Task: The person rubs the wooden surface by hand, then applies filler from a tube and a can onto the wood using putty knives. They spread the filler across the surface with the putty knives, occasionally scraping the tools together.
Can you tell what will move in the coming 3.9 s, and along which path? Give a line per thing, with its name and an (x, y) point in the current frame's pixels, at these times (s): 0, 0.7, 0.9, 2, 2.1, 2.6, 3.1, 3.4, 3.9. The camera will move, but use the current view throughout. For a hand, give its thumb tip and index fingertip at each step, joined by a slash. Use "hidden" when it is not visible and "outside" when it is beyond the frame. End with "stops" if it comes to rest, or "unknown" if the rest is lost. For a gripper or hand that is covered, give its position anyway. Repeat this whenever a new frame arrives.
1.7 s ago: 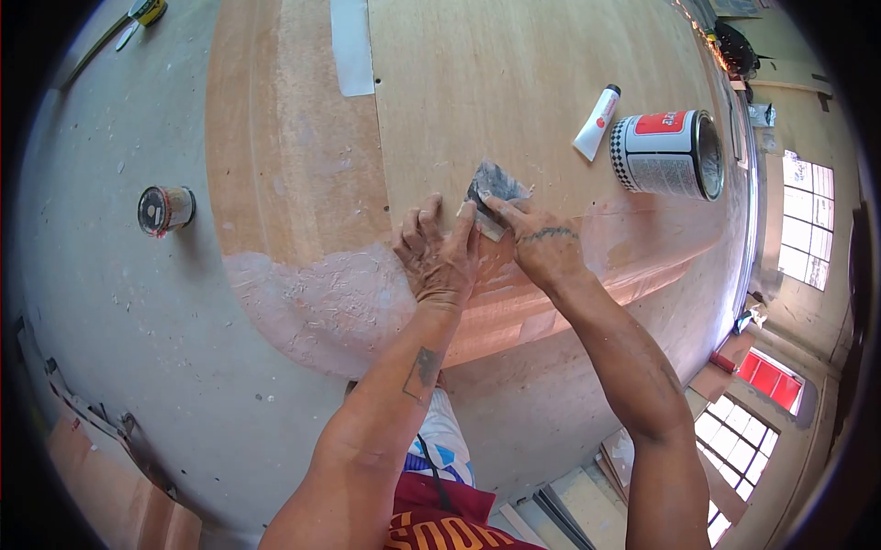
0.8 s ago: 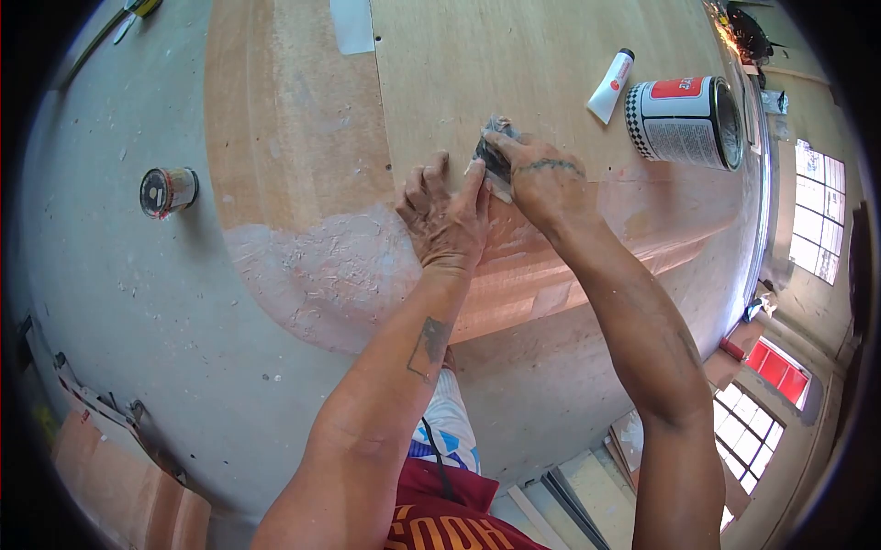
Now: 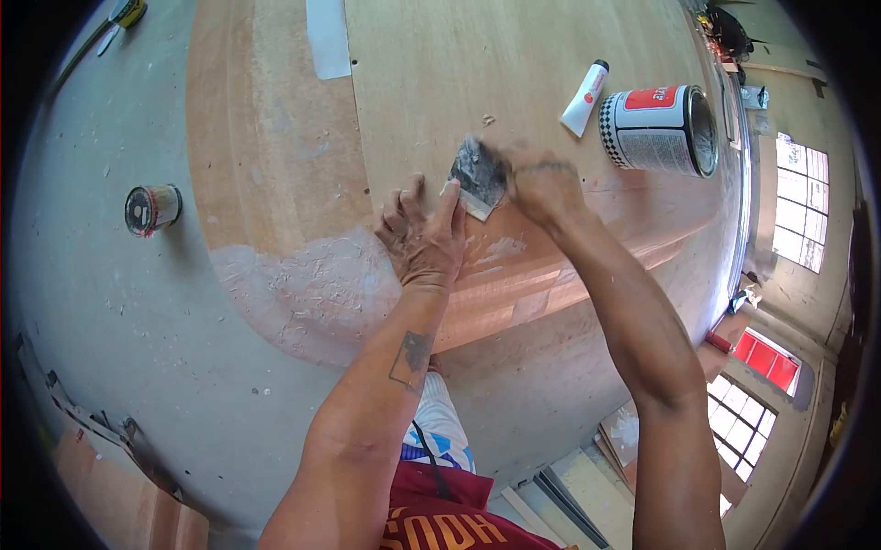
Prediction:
large dark trapezoid putty blade: (485, 155) (480, 160) (482, 158) (539, 154) (554, 178) (513, 225) (510, 222) (508, 219) (525, 231)
left hand: (461, 207)/(455, 188) (458, 213)/(455, 194) (460, 206)/(457, 187) (465, 206)/(454, 187) (464, 208)/(451, 186) (472, 211)/(451, 186) (472, 212)/(451, 190) (474, 214)/(453, 187) (479, 221)/(455, 193)
right hand: (514, 167)/(488, 145) (493, 166)/(473, 137) (502, 176)/(484, 149) (554, 171)/(534, 142) (568, 197)/(552, 167) (516, 244)/(511, 219) (508, 245)/(504, 212) (503, 235)/(501, 205) (522, 248)/(517, 219)

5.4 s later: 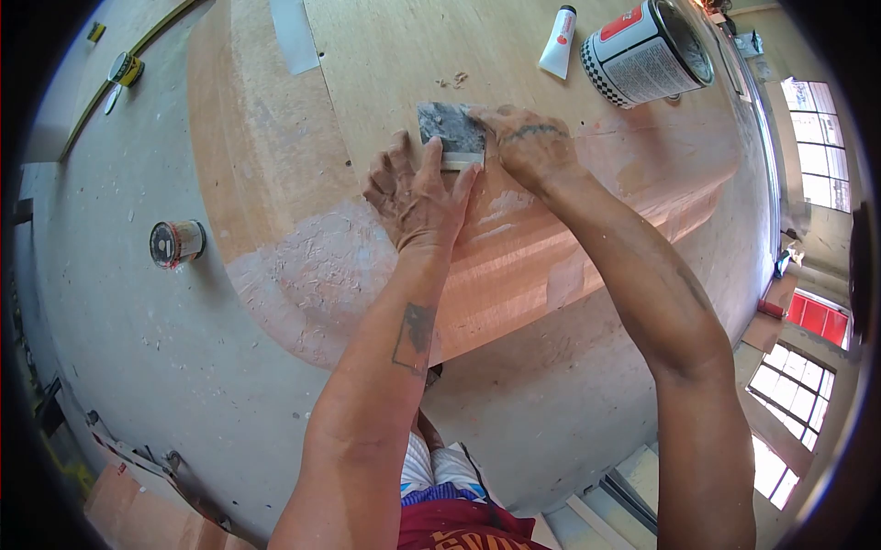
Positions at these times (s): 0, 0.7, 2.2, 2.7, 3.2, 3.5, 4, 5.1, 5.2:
large dark trapezoid putty blade: (480, 120) (479, 116) (480, 136) (463, 114) (456, 86) (490, 94) (445, 133) (527, 127) (546, 140)
left hand: (473, 173)/(437, 143) (474, 172)/(437, 142) (478, 173)/(439, 145) (474, 171)/(437, 142) (478, 171)/(440, 143) (475, 172)/(436, 143) (470, 172)/(435, 139) (469, 168)/(403, 135) (471, 166)/(404, 133)
right hand: (499, 130)/(477, 113) (489, 128)/(473, 112) (506, 158)/(480, 138) (484, 128)/(465, 108) (472, 103)/(461, 90) (509, 112)/(484, 90) (476, 150)/(445, 125) (524, 113)/(512, 99) (547, 124)/(535, 110)

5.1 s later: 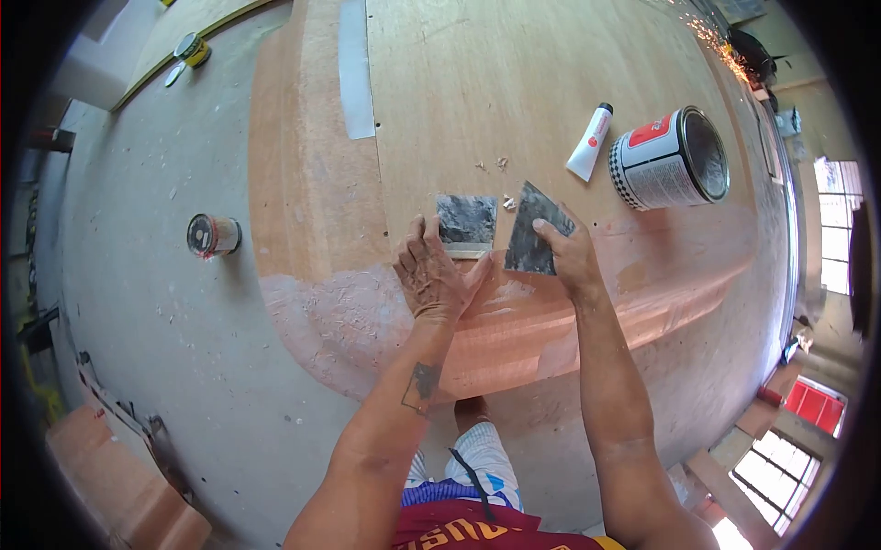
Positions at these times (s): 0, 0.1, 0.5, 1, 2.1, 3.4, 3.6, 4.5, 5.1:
small metal putty scraper with pale handle strip: (465, 225) (467, 225) (478, 223) (536, 294) (474, 326) (255, 402) (251, 417) (262, 390) (259, 392)
large dark trapezoid putty blade: (537, 234) (552, 247) (574, 275) (563, 263) (524, 354) (480, 143) (506, 161) (345, 332) (497, 257)
left hand: (483, 258)/(434, 223) (486, 256)/(435, 221) (483, 240)/(446, 215) (523, 295)/(520, 290) (472, 307)/(465, 311) (248, 412)/(253, 414) (237, 420)/(250, 422) (252, 390)/(259, 396) (250, 393)/(254, 393)
right hand: (536, 223)/(530, 205) (554, 235)/(548, 217) (580, 266)/(578, 249) (572, 259)/(551, 258) (490, 324)/(475, 352) (476, 145)/(488, 148) (498, 162)/(512, 162) (356, 342)/(351, 320) (503, 243)/(501, 237)

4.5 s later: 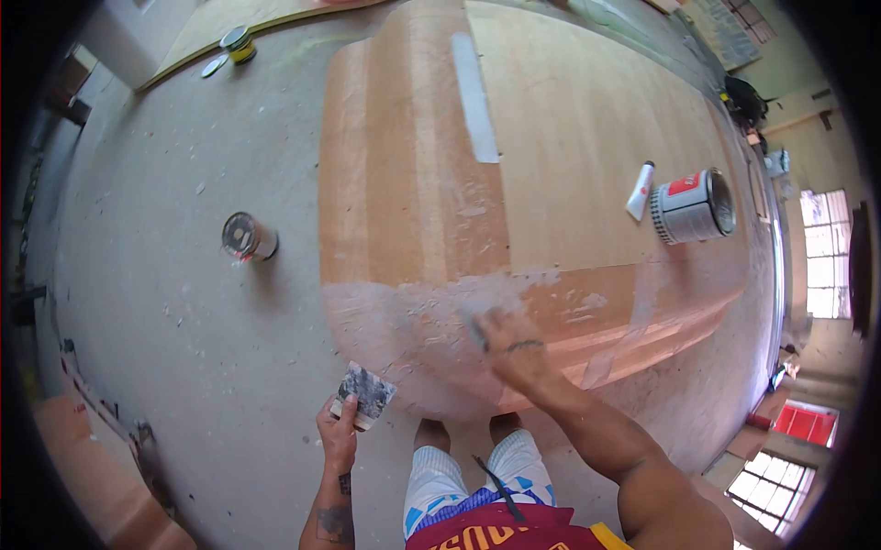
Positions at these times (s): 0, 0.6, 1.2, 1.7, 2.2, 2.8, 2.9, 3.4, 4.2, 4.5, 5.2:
small metal putty scraper with pale handle strip: (363, 395) (369, 395) (411, 388) (405, 391) (407, 391) (484, 363) (553, 357) (665, 350) (698, 382) (692, 363) (651, 331)
large dark trapezoid putty blade: (475, 330) (588, 272) (554, 287) (559, 318) (575, 304) (540, 303) (534, 303) (658, 398) (685, 377) (700, 352) (615, 312)
left hand: (352, 395)/(357, 402) (359, 397)/(360, 397) (403, 390)/(402, 392) (399, 390)/(400, 391) (401, 393)/(401, 394) (470, 357)/(466, 367) (551, 347)/(543, 353) (661, 356)/(662, 357) (674, 374)/(670, 376) (698, 362)/(695, 357) (614, 320)/(613, 310)
right hand: (488, 338)/(480, 319) (595, 261)/(589, 257) (566, 268)/(562, 261) (568, 308)/(562, 300) (581, 292)/(572, 286) (584, 271)/(588, 262) (509, 301)/(507, 291) (668, 389)/(655, 382) (692, 387)/(688, 382) (687, 365)/(678, 365) (654, 336)/(656, 326)

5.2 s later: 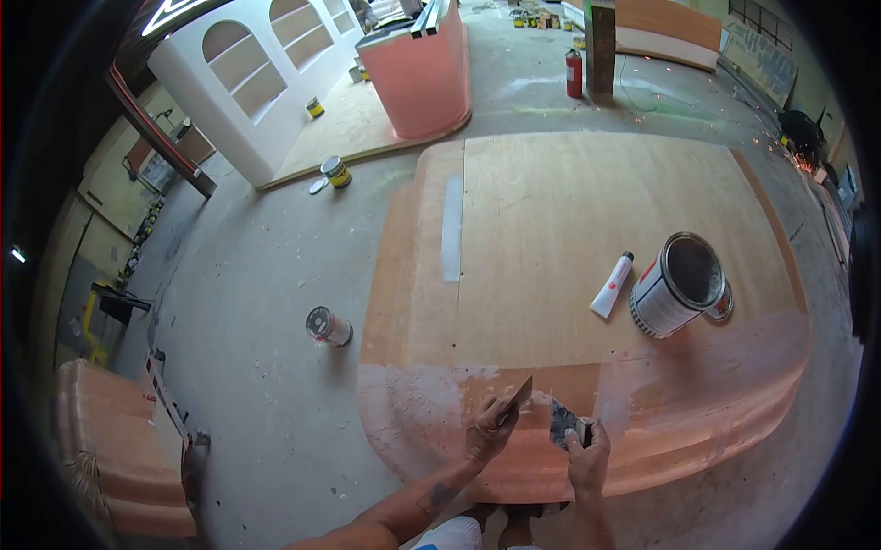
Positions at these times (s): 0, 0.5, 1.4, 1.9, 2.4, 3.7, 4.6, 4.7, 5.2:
small metal putty scraper with pale handle strip: (569, 426) (514, 420) (519, 406) (521, 400) (652, 488) (740, 416) (749, 411) (749, 412) (759, 407)
large dark trapezoid putty blade: (516, 400) (507, 419) (438, 423) (459, 431) (641, 483) (730, 373) stops
left hand: (514, 408)/(514, 398) (508, 438)/(508, 432) (444, 434)/(447, 426) (468, 446)/(459, 426) (613, 498)/(656, 468) (739, 371)/(728, 358) stops
right hand: (570, 432)/(578, 422) (519, 441)/(517, 418) (491, 430)/(491, 418) (539, 406)/(534, 398) (649, 493)/(649, 477) (728, 418)/(750, 412) (739, 412)/(760, 408) (739, 414)/(760, 410) (750, 411)/(768, 405)

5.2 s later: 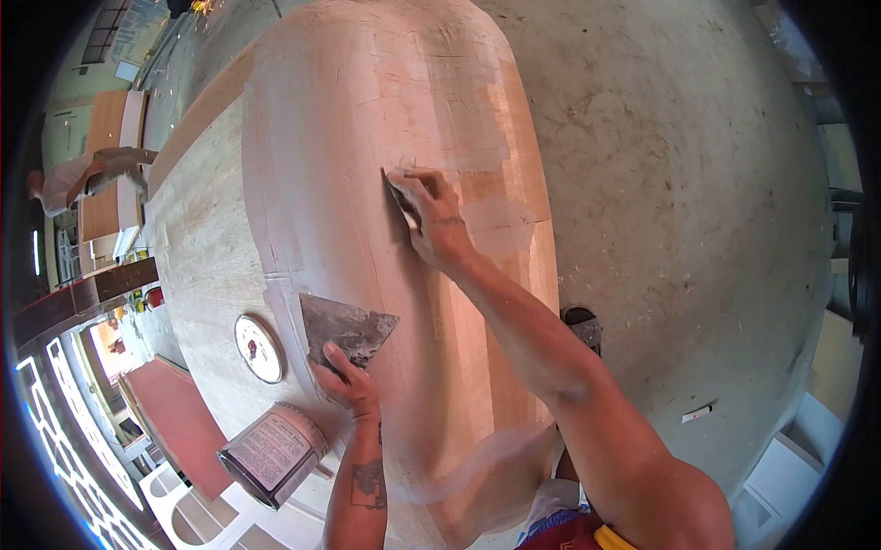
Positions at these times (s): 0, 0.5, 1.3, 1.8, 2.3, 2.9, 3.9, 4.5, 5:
small metal putty scraper with pale handle strip: (401, 198) (397, 246) (337, 68) (482, 219) (293, 46) (438, 51) (481, 53) outside (473, 134)
large dark trapezoid putty blade: (344, 334) (344, 330) (357, 326) (346, 326) (368, 330) (291, 244) (297, 128) (302, 134) (306, 128)
left hand: (326, 346)/(310, 344) (327, 346)/(319, 344) (342, 341)/(331, 344) (342, 347)/(332, 351) (355, 343)/(334, 350) (279, 262)/(263, 269) (270, 118)/(265, 151) (273, 132)/(266, 164) (282, 130)/(274, 161)
right hand: (415, 212)/(393, 176) (407, 245)/(386, 210) (345, 73)/(330, 57) (488, 229)/(465, 199) (300, 49)/(275, 52) (459, 58)/(434, 51) (479, 47)/(475, 52) (421, 5)/outside (481, 134)/(451, 129)

